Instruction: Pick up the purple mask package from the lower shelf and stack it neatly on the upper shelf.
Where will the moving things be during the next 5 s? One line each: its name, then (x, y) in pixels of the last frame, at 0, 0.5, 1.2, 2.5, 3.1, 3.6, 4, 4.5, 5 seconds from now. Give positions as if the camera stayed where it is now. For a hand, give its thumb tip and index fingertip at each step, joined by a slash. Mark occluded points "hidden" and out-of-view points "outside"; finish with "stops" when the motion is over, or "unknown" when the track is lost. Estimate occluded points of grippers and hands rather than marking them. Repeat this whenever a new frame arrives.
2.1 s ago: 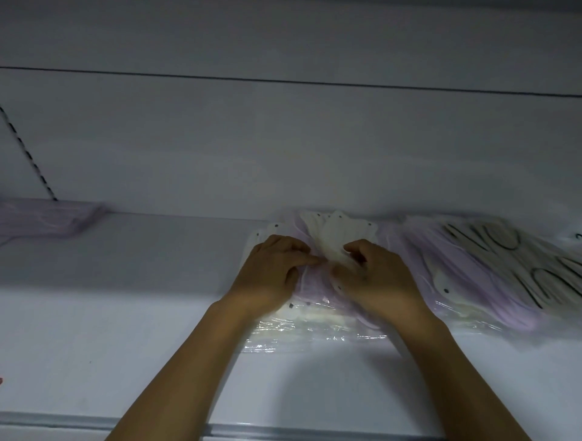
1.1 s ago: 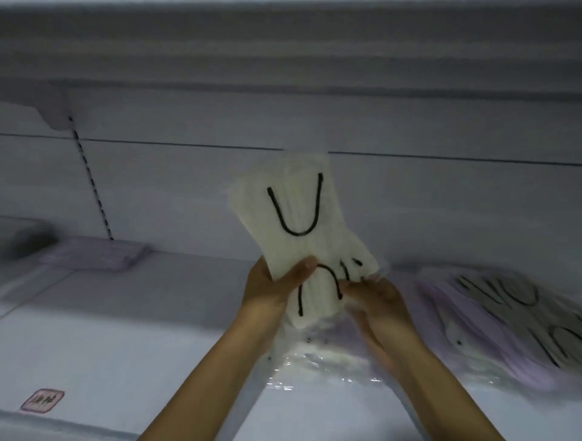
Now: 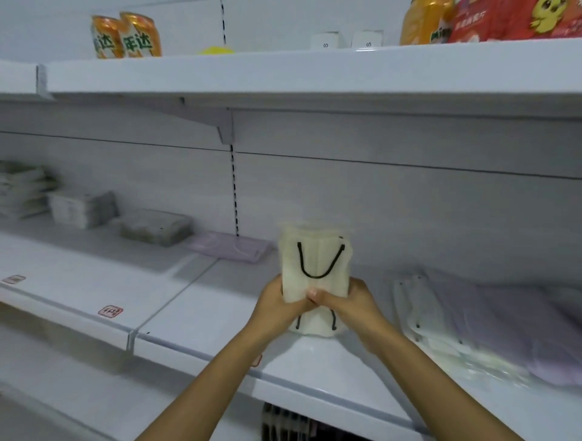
white mask packs with black loops: (316, 277) (83, 249) outside (125, 249) (118, 214) (147, 254) (153, 252) (267, 269) (314, 269)
left hand: (327, 297)/(313, 273) (91, 257)/(84, 253) outside (76, 239)/(72, 196) (66, 192)/(107, 203) (95, 243)/(115, 235) (108, 239)/(114, 230) (217, 256)/(215, 223) (276, 261)/(285, 251)
right hand: (308, 288)/(314, 278) (90, 317)/(95, 281) outside (113, 243)/(116, 237) (65, 230)/(100, 233) (109, 257)/(131, 245) (132, 244)/(142, 236) (272, 270)/(284, 269) (330, 272)/(345, 264)

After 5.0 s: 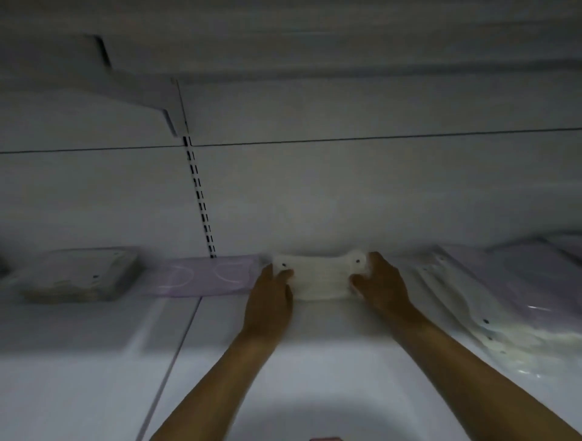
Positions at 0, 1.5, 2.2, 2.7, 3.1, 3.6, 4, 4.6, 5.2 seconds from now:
white mask packs with black loops: (320, 275) (330, 271) (330, 271) (326, 273) (345, 272) stops
purple mask packs: (509, 277) (509, 277) (509, 277) (509, 277) (509, 277) (520, 294) (541, 293) (558, 288) (541, 279)
left hand: (284, 283)/(289, 266) (308, 295)/(303, 282) (304, 288)/(301, 280) (408, 278)/(397, 265) (572, 308)/(518, 265) (558, 287)/(515, 272) (519, 266)/(523, 300) (521, 261)/(511, 291) (540, 271)/(536, 298)
right hand: (352, 279)/(363, 264) (359, 263)/(365, 260) (361, 282)/(362, 288) (547, 265)/(535, 267) (572, 252)/(570, 257) (565, 270)/(560, 272) outside/(577, 267) outside (580, 332)/(545, 296)

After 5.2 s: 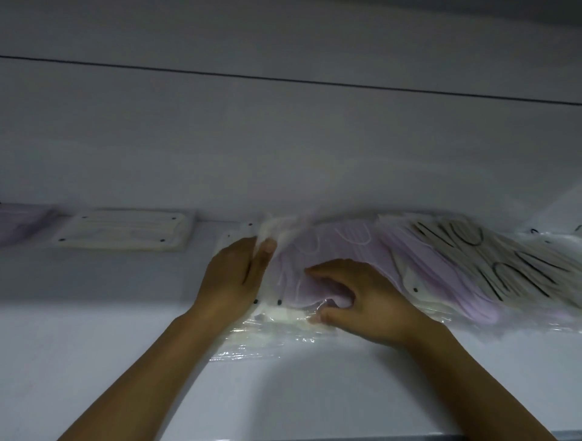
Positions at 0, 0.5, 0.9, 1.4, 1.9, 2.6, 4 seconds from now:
purple mask packs: (318, 255) (315, 264) (313, 263) (321, 231) (333, 217) (139, 218) (65, 239)
left hand: (269, 242)/(262, 272) (287, 261)/(275, 282) (288, 260)/(275, 283) (272, 251)/(286, 228) (315, 339)/(316, 233) (47, 187)/(29, 180) outside
right hand: (309, 311)/(301, 271) (343, 293)/(321, 274) (342, 297)/(325, 278) (327, 253)/(348, 211) (333, 236)/(335, 225) (128, 260)/(139, 245) (46, 175)/(86, 208)

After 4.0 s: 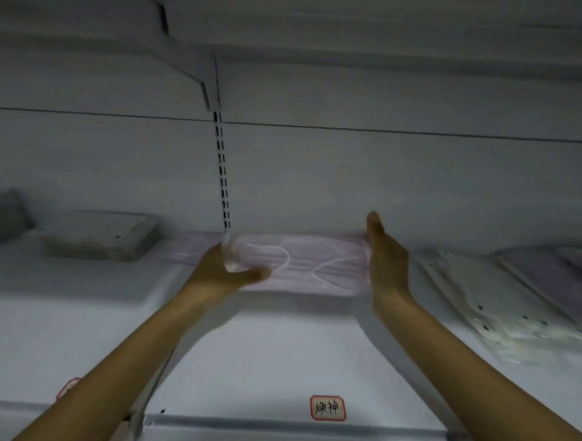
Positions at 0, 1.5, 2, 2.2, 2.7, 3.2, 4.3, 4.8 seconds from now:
purple mask packs: (300, 265) (224, 249) (227, 247) (233, 246) (218, 244) stops
white mask packs with black loops: (496, 296) (496, 296) (496, 296) (496, 296) (496, 296) (496, 296) (505, 303) (530, 312)
left hand: (274, 273)/(254, 250) (206, 256)/(185, 234) (208, 257)/(185, 226) (206, 252)/(197, 232) (331, 267)/(329, 244) (517, 281)/(508, 250) (476, 259)/(453, 268) (487, 233)/(510, 238)
right hand: (373, 216)/(361, 241) (254, 246)/(272, 228) (248, 252)/(264, 229) (257, 267)/(267, 242) (357, 270)/(365, 241) (517, 258)/(515, 240) (532, 259)/(524, 251) (529, 265)/(511, 267)

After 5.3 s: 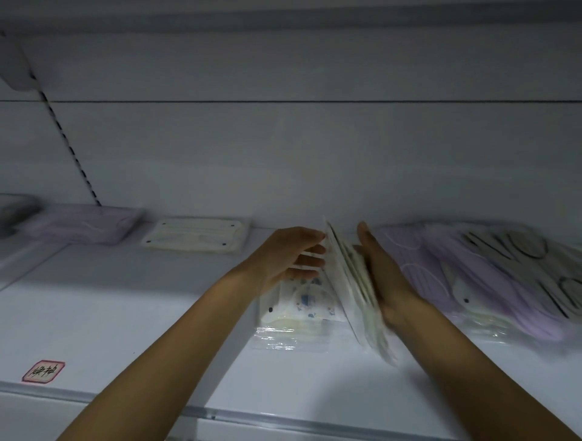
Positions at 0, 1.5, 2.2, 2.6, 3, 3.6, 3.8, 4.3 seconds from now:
white mask packs with black loops: (355, 286) (353, 280) (385, 250) (376, 260) (297, 214) (256, 246) (191, 266) (200, 222)
left hand: (320, 234)/(328, 238) (281, 259)/(272, 227) (394, 255)/(373, 230) (392, 263)/(351, 227) (341, 225)/(327, 211) (167, 257)/(152, 241) (101, 280)/(84, 266) (135, 219)/(118, 188)
right hand: (359, 222)/(325, 242) (352, 258)/(343, 254) (387, 244)/(399, 226) (406, 241)/(412, 220) (391, 268)/(395, 251) (298, 267)/(299, 257) (219, 280)/(226, 263) (219, 221)/(239, 214)

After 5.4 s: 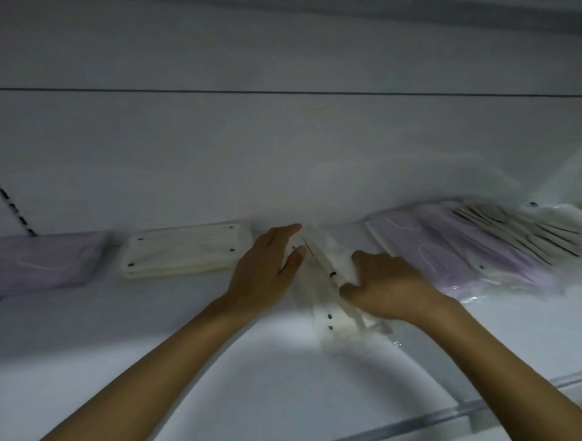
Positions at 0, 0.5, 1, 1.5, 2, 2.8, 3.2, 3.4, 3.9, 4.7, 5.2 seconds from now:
blue-patterned white mask packs: (341, 273) (382, 266) (377, 266) (342, 260) (386, 215) hidden hidden hidden hidden hidden hidden
left hand: (301, 246)/(299, 225) (310, 275)/(313, 242) (304, 274)/(318, 278) (309, 287)/(334, 265) (367, 248)/(355, 225) (160, 304)/(143, 271) (123, 301)/(106, 273) (42, 301)/(40, 277) outside unknown
right hand: (338, 283)/(354, 274) (364, 257)/(384, 278) (373, 266)/(377, 272) (331, 292)/(352, 261) (355, 250)/(366, 227) (88, 265)/(128, 236) (89, 225)/(74, 243) (70, 249)/(101, 250) outside unknown

